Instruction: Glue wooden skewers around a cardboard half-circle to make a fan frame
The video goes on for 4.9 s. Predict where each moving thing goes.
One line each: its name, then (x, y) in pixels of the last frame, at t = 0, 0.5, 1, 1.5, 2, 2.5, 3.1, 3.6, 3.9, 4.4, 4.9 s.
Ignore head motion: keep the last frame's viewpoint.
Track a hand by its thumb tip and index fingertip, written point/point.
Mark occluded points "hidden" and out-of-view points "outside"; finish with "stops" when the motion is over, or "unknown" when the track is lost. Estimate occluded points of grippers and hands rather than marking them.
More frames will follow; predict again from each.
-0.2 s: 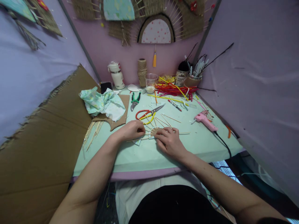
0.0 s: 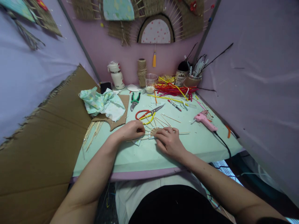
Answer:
left hand: (143, 132)/(144, 135) (144, 132)/(145, 134) (145, 133)/(147, 136) (145, 133)/(146, 137) (144, 133)/(142, 139) (146, 134)/(142, 139) (145, 134)/(142, 139) (146, 134)/(143, 139) (145, 134)/(143, 139) (145, 134)/(143, 139) (135, 113)/(138, 113)
right hand: (157, 139)/(154, 137) (156, 141)/(152, 135) (156, 140)/(151, 135) (156, 140)/(151, 135) (156, 140)/(151, 136) (156, 140)/(151, 136) (156, 140)/(152, 135) (156, 140)/(152, 136) (156, 140)/(152, 136) (156, 140)/(152, 135) (159, 139)/(157, 131)

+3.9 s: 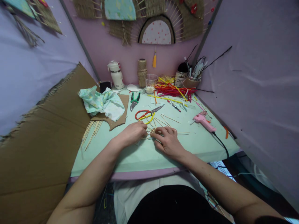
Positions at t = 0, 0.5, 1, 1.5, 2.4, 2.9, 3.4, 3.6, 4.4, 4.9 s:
thin wooden skewer: (148, 132) (148, 132) (142, 129) (142, 129) hidden hidden hidden hidden hidden hidden
left hand: (145, 134)/(142, 139) (144, 134)/(142, 139) (135, 112)/(138, 113) (126, 108)/(129, 106) (143, 127)/(150, 132) stops
right hand: (156, 140)/(151, 136) (155, 140)/(151, 136) (159, 139)/(157, 131) (159, 138)/(156, 130) (156, 139)/(152, 134) stops

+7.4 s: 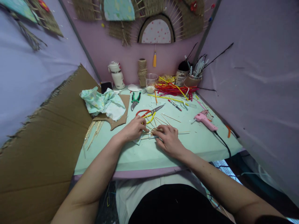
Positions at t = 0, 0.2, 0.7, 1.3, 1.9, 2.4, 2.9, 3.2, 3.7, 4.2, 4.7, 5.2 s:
cardboard half-circle fan frame with skewers: (156, 132) (156, 132) (156, 132) (156, 132) (156, 131) (156, 131) (156, 131) (153, 133) (150, 134) stops
left hand: (143, 128)/(149, 133) (143, 128)/(149, 133) (144, 128)/(149, 133) (143, 128)/(149, 133) (127, 110)/(131, 107) (122, 110)/(124, 115) (118, 121)/(120, 117) (141, 137)/(147, 132) (144, 139)/(149, 135) stops
right hand: (156, 138)/(152, 133) (156, 138)/(152, 133) (157, 138)/(152, 133) (156, 138)/(152, 133) (161, 137)/(160, 130) (165, 136)/(161, 134) (169, 113)/(165, 114) (156, 131)/(155, 133) (156, 135)/(152, 136) stops

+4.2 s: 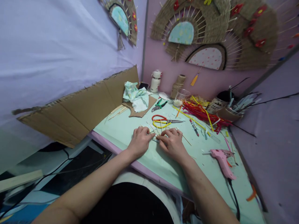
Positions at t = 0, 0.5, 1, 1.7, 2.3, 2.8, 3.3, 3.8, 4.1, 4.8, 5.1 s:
left hand: (150, 137)/(155, 135) (150, 137)/(155, 136) (150, 137)/(155, 136) (154, 132)/(159, 131) stops

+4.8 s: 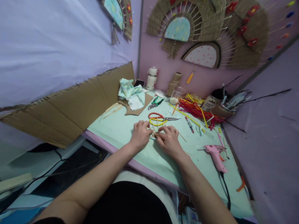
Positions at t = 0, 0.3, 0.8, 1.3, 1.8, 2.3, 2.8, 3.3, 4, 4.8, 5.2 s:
left hand: (150, 132)/(152, 134) (150, 132)/(152, 134) (150, 132)/(152, 135) (150, 132)/(152, 134) (150, 132)/(152, 134) (149, 131)/(152, 134) (149, 131)/(152, 134) (149, 130)/(156, 128) (152, 132)/(156, 132) (149, 130)/(155, 129) (149, 131)/(153, 132)

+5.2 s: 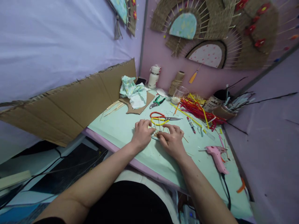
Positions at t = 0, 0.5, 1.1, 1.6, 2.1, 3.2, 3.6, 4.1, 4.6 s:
cardboard half-circle fan frame with skewers: (157, 135) (157, 135) (157, 135) (157, 136) (161, 134) (162, 133) (167, 129) (166, 128) (159, 132)
half-circle covered in mint patterned fabric: hidden hidden hidden hidden hidden (143, 127) (142, 127) (138, 128) (125, 134)
left hand: (151, 130)/(155, 132) (151, 131)/(154, 133) (148, 131)/(152, 133) (148, 131)/(152, 135) (145, 129)/(153, 125) (135, 133)/(138, 123) (141, 132)/(138, 122) (133, 130)/(134, 120) (124, 137)/(128, 126)
right hand: (160, 135)/(157, 136) (159, 135)/(156, 137) (159, 137)/(155, 137) (158, 137)/(155, 137) (184, 124)/(180, 121) (163, 139)/(165, 129) (166, 134)/(170, 126) (165, 134)/(170, 126) (158, 138)/(161, 128)

